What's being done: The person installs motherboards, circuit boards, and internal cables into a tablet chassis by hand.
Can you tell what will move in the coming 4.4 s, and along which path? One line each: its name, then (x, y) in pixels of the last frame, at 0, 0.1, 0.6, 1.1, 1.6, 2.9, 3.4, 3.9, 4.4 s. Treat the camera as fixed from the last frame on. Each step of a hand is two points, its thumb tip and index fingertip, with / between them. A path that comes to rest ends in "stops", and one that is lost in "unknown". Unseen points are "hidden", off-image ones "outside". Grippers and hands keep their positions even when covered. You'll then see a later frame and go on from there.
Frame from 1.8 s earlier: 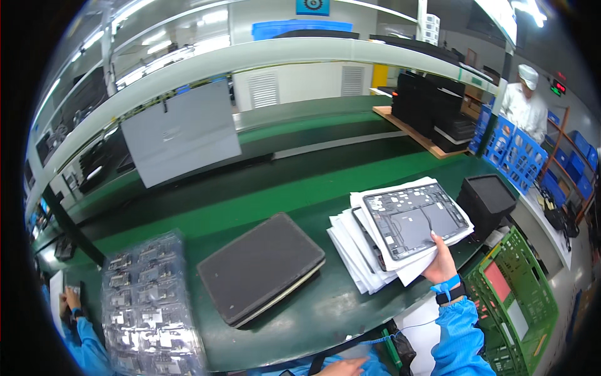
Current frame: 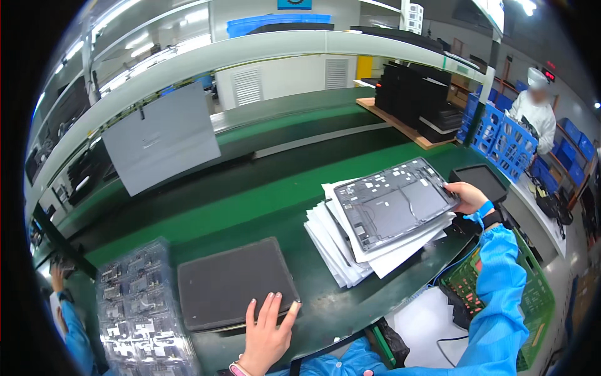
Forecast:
gray tablet chassis: (394, 202) (396, 202) (401, 173) (248, 272) (238, 290) (200, 289) stops
black foam work pad: (237, 284) (238, 283) (253, 281) (253, 281) (253, 281) hidden hidden hidden hidden
tablet motherboard: hidden hidden hidden hidden (112, 290) (182, 287) (236, 292) (234, 295) (237, 290)
left hand: (286, 326)/(301, 306) (285, 327)/(289, 306) (204, 323)/(165, 308) (210, 361)/(174, 337) (112, 290)/(111, 277) (174, 268)/(172, 245) (244, 304)/(247, 301) (247, 303)/(247, 286) (251, 305)/(256, 301)
right hand: (445, 184)/(441, 191) (446, 183)/(446, 192) (452, 180)/(440, 180) (325, 239)/(318, 240) (311, 273)/(305, 247) (309, 318)/(305, 315) (268, 301)/(259, 296) (271, 300)/(263, 291) (276, 297)/(257, 275)

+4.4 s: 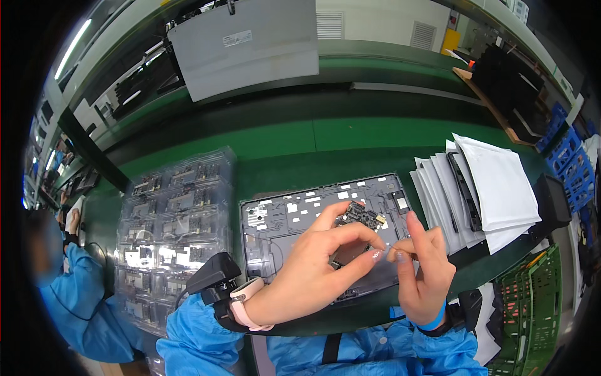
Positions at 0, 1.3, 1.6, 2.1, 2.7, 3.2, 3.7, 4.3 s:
tablet motherboard: (352, 235) (360, 245) (360, 246) (363, 246) (366, 249) (373, 249) (373, 247) (340, 268)
left hand: (370, 258)/(374, 254) (372, 254)/(359, 206) (371, 253)/(357, 205) (369, 257)/(357, 206) (369, 264)/(363, 209) (368, 271)/(371, 216) (368, 269)/(371, 209) (348, 278)/(362, 247)
right hand: (400, 252)/(396, 219) (392, 252)/(397, 247) (393, 251)/(399, 247) (392, 252)/(399, 247) (397, 254)/(403, 249) (399, 260)/(405, 252) (400, 253)/(408, 245) (410, 236)/(408, 228)

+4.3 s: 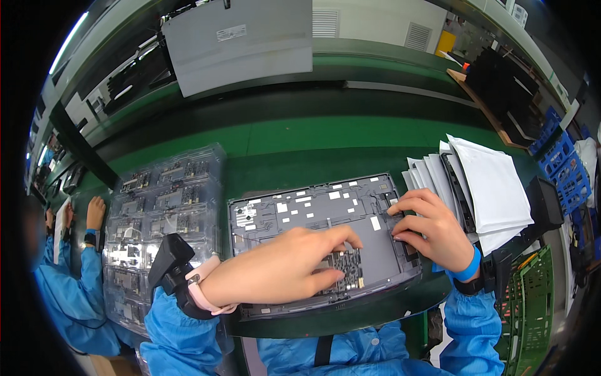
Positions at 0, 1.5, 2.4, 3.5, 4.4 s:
gray tablet chassis: (321, 230) (321, 230) (321, 230) (321, 230) (326, 122)
tablet motherboard: (331, 270) (372, 198) (371, 205) (323, 203) (316, 95)
left hand: (340, 281)/(354, 249) (381, 201)/(381, 195) (381, 202)/(375, 172) (259, 192)/(259, 145) (232, 134)/(244, 123)
right hand: (402, 238)/(400, 230) (396, 205)/(395, 201) (401, 201)/(397, 203) (423, 236)/(423, 215) (465, 249)/(485, 201)

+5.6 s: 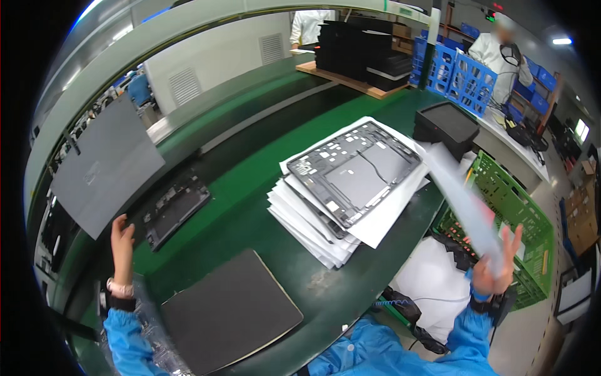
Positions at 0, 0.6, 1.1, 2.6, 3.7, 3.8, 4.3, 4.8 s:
white protective sleeve: (464, 207) (431, 282) (431, 282) hidden hidden hidden hidden hidden
gray tablet chassis: (355, 173) (355, 173) (360, 169) (233, 303) (206, 321) stops
tablet motherboard: hidden hidden hidden (122, 334) (82, 290) (108, 290) (211, 308) (215, 302)
left hand: (129, 226)/(124, 215) (127, 245)/(124, 230) (113, 278)/(105, 257) (113, 330)/(110, 317) (74, 301)/(73, 296) (90, 288)/(80, 273) (217, 306)/(221, 303) (223, 308)/(222, 301)
right hand: (488, 250)/(492, 238) (430, 274)/(430, 276) (416, 151)/(421, 152) (312, 268)/(302, 250) (263, 287)/(256, 281) (252, 293)/(246, 287) (245, 303)/(235, 301) (242, 303)/(237, 299)

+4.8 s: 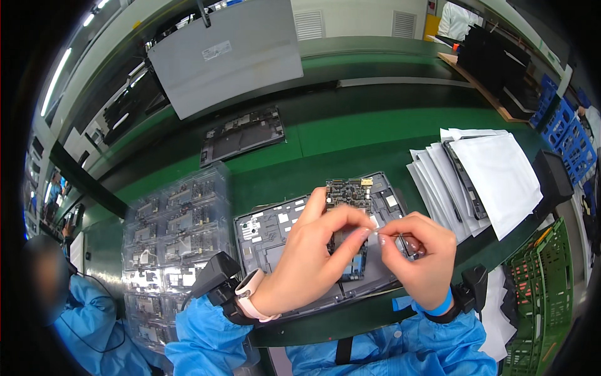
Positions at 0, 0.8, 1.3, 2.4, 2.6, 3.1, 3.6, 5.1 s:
tablet motherboard: (348, 228) (357, 240) (360, 242) (359, 237) (359, 243) (336, 270) (331, 261) (354, 208)
left hand: (356, 239)/(359, 230) (357, 229)/(349, 190) (361, 234)/(355, 199) (355, 239)/(350, 199) (357, 239)/(353, 200) (351, 270)/(361, 242) (347, 262)/(360, 216) (373, 207)/(368, 202)
right hand: (385, 240)/(387, 234) (392, 229)/(393, 223) (393, 236)/(396, 228) (395, 234)/(399, 228) (393, 233)/(399, 226) (409, 235)/(400, 226) (402, 221)/(395, 218) (385, 206)/(386, 202)

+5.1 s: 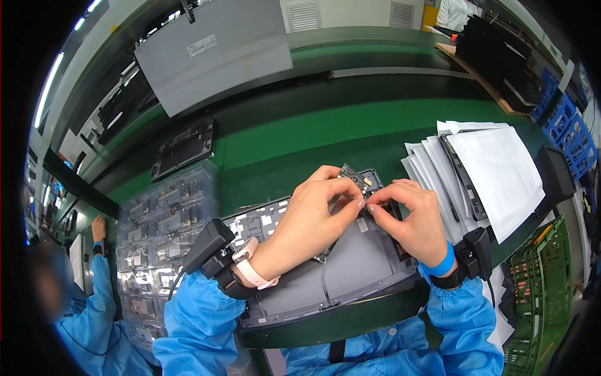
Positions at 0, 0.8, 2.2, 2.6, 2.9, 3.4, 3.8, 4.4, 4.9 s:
gray tablet chassis: (324, 263) (324, 263) (324, 263) (324, 263) (324, 263) (324, 263) (324, 263) (315, 251) (327, 212)
tablet motherboard: (340, 209) (349, 217) (367, 207) (361, 211) (360, 211) (349, 205) (325, 197) (301, 214) (316, 166)
left hand: (360, 208)/(356, 202) (361, 199)/(359, 195) (379, 196)/(365, 164) (375, 196)/(361, 170) (375, 199)/(362, 171) (363, 195)/(356, 163) (334, 203)/(341, 173) (216, 277)/(205, 236) (222, 251)/(206, 192)
right hand: (374, 206)/(376, 203) (382, 200)/(381, 194) (397, 185)/(389, 189) (394, 189)/(389, 187) (394, 189)/(392, 186) (385, 193)/(384, 182) (380, 218)/(375, 193) (406, 261)/(406, 238) (421, 231)/(424, 194)

